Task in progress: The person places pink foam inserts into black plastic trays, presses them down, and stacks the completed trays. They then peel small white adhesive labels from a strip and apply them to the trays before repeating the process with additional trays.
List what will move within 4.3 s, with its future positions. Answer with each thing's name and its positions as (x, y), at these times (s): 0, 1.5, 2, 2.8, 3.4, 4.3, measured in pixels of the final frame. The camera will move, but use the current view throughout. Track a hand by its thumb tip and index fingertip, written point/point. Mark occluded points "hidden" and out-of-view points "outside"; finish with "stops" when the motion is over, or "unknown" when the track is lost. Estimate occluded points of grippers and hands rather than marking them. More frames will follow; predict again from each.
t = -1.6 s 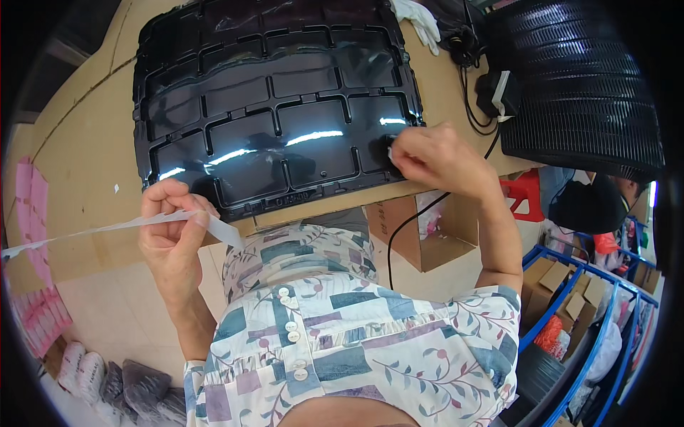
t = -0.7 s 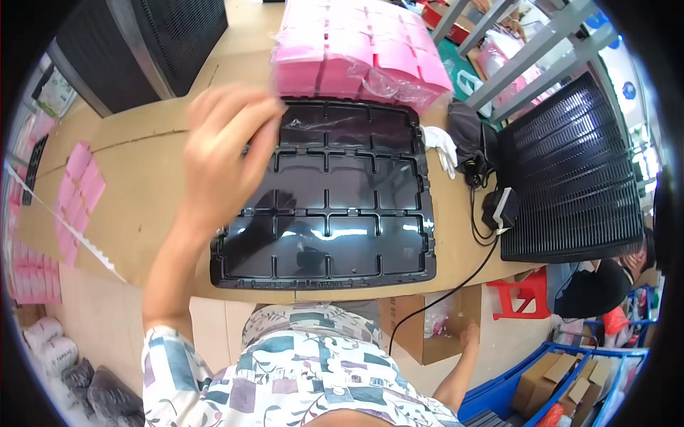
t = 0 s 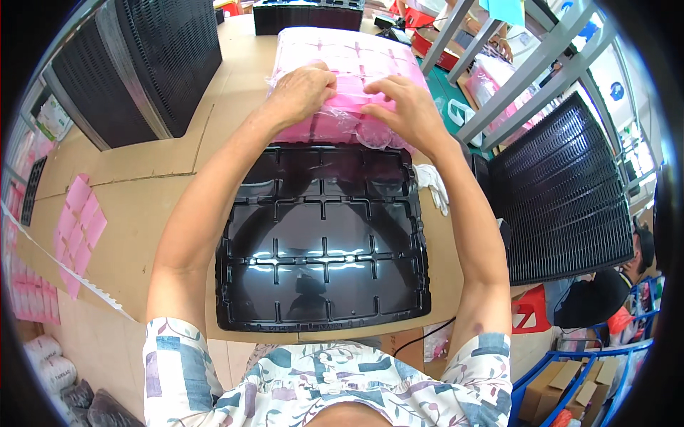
pink foam insert sheet: (347, 64) (336, 127) (330, 224) (329, 243) (326, 235) (319, 230)
left hand: (333, 93)/(326, 90) (288, 174)/(287, 181) (256, 277)/(251, 267) (238, 279)/(244, 267) (233, 285)/(236, 278) (238, 288)/(239, 280)
right hand: (369, 102)/(373, 92) (422, 172)/(417, 159) (413, 258)/(419, 251) (429, 268)/(421, 264) (415, 272)/(421, 262) (418, 271)/(422, 263)

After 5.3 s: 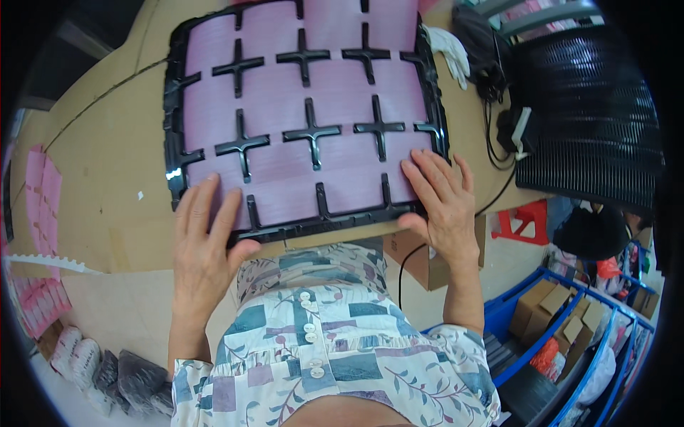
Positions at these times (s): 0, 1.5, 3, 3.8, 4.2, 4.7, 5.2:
left hand: (254, 239)/(230, 193) (272, 78)/(261, 39) (231, 232)/(219, 188) (243, 260)/(221, 194) (246, 259)/(224, 207) (231, 119)/(210, 63) (215, 86)/(201, 49)
right hand: (394, 218)/(410, 164) (384, 45)/(384, 24) (423, 158)/(423, 122) (409, 213)/(421, 158) (416, 219)/(426, 171) (405, 224)/(421, 174) (417, 162)/(430, 122)

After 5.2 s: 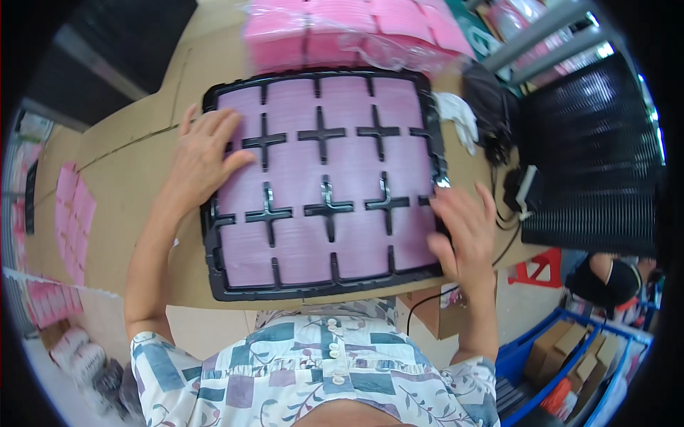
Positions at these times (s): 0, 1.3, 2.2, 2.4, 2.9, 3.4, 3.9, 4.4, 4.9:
black plastic tray: (324, 176) (331, 194) hidden hidden hidden hidden hidden hidden hidden
black plastic tray: hidden (347, 200) (347, 200) (347, 200) (347, 200) (347, 200) (323, 178) (329, 165) (333, 163)
white adhesive label strip: (59, 284) (59, 284) (59, 284) (59, 284) (59, 284) (59, 284) (59, 284) (59, 284) (125, 278)
left hand: (248, 153)/(235, 115) (167, 206)/(185, 198) (655, 209)/(654, 192) unknown
right hand: (422, 236)/(437, 198) (387, 278)/(398, 263) unknown

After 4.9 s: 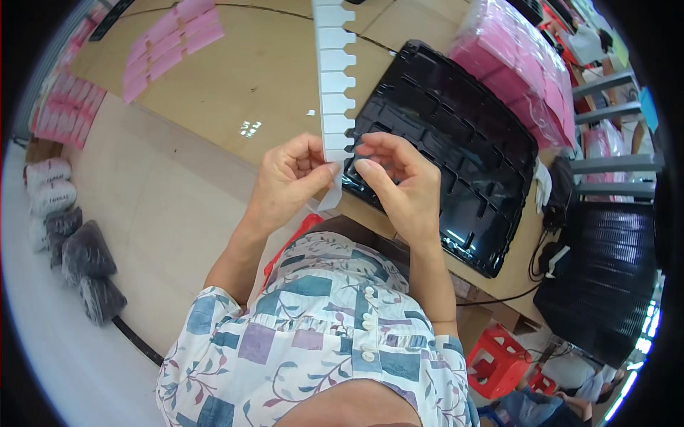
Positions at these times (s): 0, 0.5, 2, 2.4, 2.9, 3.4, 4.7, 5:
white adhesive label strip: (335, 75) (365, 90) (304, 104) (307, 110) (313, 113) (327, 116) (339, 99) (298, 87)
small white label: (338, 156) (363, 157) (367, 171) (368, 171) (369, 173) (402, 150) (420, 131) (426, 72)
left hand: (332, 167)/(333, 158) (366, 161)/(370, 154) (330, 190)/(342, 178) (331, 189)/(342, 180) (332, 191)/(342, 182) (333, 192)/(343, 182) (364, 188)/(365, 185) (364, 203)/(358, 203)
right hand: (365, 164)/(369, 143) (370, 167)/(371, 167) (377, 162)/(384, 164) (380, 160)/(384, 159) (379, 168)/(383, 163) (408, 150)/(408, 149) (432, 131)/(433, 132) (434, 65)/(438, 65)

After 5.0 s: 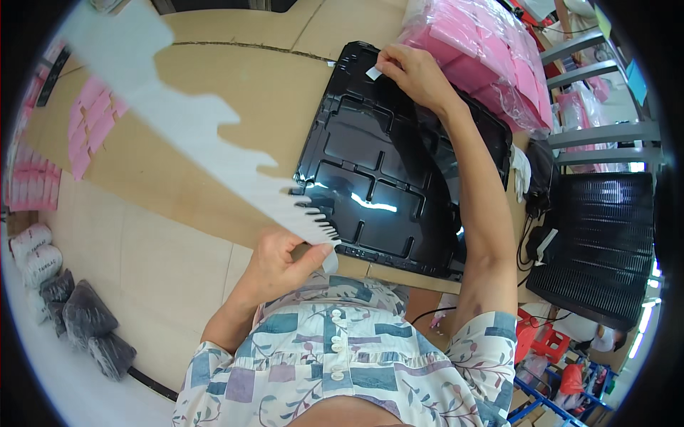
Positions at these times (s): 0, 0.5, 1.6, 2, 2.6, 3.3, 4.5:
white adhesive label strip: (219, 160) (182, 250) (271, 62) (346, 39) (373, 32) (366, 33) (358, 35)
small white label: (373, 73) (369, 75) (330, 186) (358, 178) (351, 183) stops
left hand: (327, 250)/(321, 251) (327, 255)/(317, 256) (319, 132)/(330, 113) (348, 86)/(336, 76) (373, 60)/(369, 52) (364, 59)/(359, 54) (362, 65)/(360, 62)
right hand: (380, 65)/(385, 64) (370, 66)/(377, 63) (318, 174)/(301, 180) (348, 139)/(348, 152) (387, 104)/(388, 112) (384, 97)/(371, 73) (382, 98)/(371, 87)

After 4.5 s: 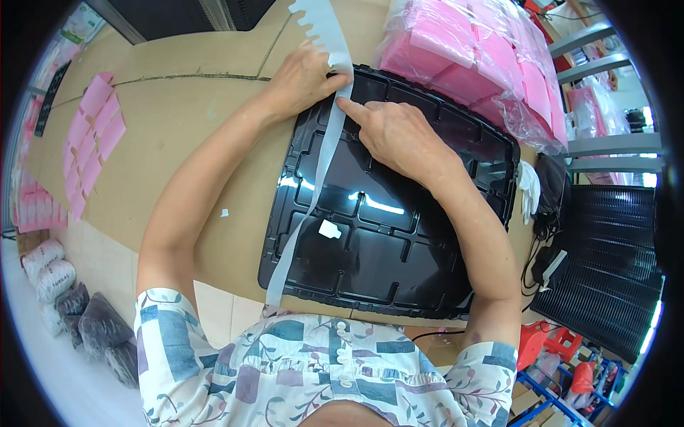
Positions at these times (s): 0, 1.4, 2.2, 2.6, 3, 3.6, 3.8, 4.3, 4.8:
white adhesive label strip: (333, 48) (161, 170) (194, 281) (161, 275) (130, 172) (273, 54) (299, 47) (333, 32) (331, 34)
small white label: (329, 230) (329, 230) (345, 233) (347, 231) (359, 216) hidden hidden hidden hidden
left hand: (342, 81)/(340, 78) (250, 162)/(237, 160) (256, 238)/(242, 229) (252, 238)/(239, 233) (251, 182)/(242, 178) (344, 91)/(336, 88) (339, 80)/(330, 79) (346, 78)/(345, 71) (346, 79)/(340, 74)
right hand: (366, 121)/(353, 108) (352, 207)/(350, 163) (356, 241)/(341, 230) (346, 236)/(342, 231) (345, 201)/(331, 215) (339, 154)/(327, 141) (336, 139)/(343, 141) (337, 129)/(350, 135) (360, 116)/(354, 102)

